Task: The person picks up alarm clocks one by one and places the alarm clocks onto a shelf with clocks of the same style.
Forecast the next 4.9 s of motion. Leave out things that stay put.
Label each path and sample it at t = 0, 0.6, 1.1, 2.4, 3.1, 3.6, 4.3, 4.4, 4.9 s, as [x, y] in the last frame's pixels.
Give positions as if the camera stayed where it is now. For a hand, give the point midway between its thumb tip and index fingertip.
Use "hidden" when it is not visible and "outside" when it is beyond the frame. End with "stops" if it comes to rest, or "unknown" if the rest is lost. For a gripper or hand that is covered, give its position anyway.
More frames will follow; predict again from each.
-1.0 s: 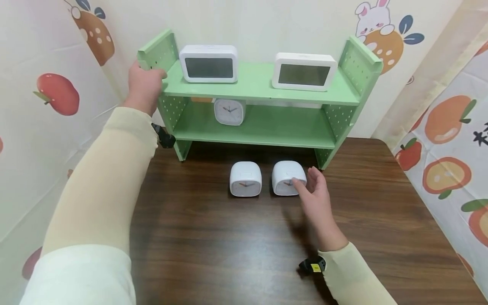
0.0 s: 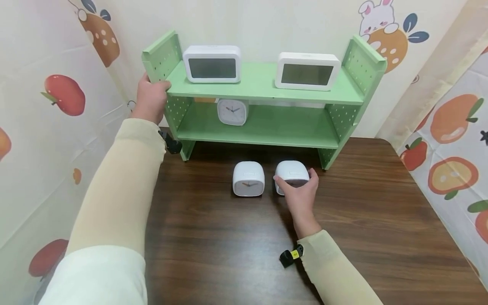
white rounded analog alarm clock: [292, 176] [294, 175] [308, 163] [319, 124] stops
right hand: [296, 173] [296, 173] [311, 159] [324, 115] [320, 117] [319, 114] [325, 132] [324, 137] [307, 151]

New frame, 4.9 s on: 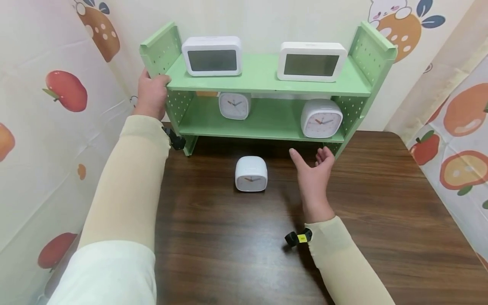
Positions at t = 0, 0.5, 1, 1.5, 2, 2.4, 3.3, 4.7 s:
white rounded analog alarm clock: [251, 174] [251, 174] [251, 174] [249, 171] [248, 168] [251, 166] [265, 149] [283, 135]
right hand: [311, 146] [271, 159] [252, 165] [250, 161] [248, 167] [250, 165] [264, 145] [285, 129]

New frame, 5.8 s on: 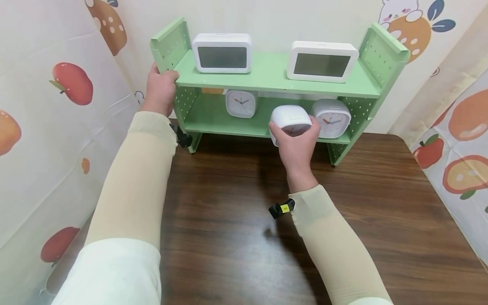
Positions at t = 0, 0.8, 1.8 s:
white rounded analog alarm clock: [290, 124] [282, 117] [281, 112]
right hand: [291, 117] [282, 110] [280, 106]

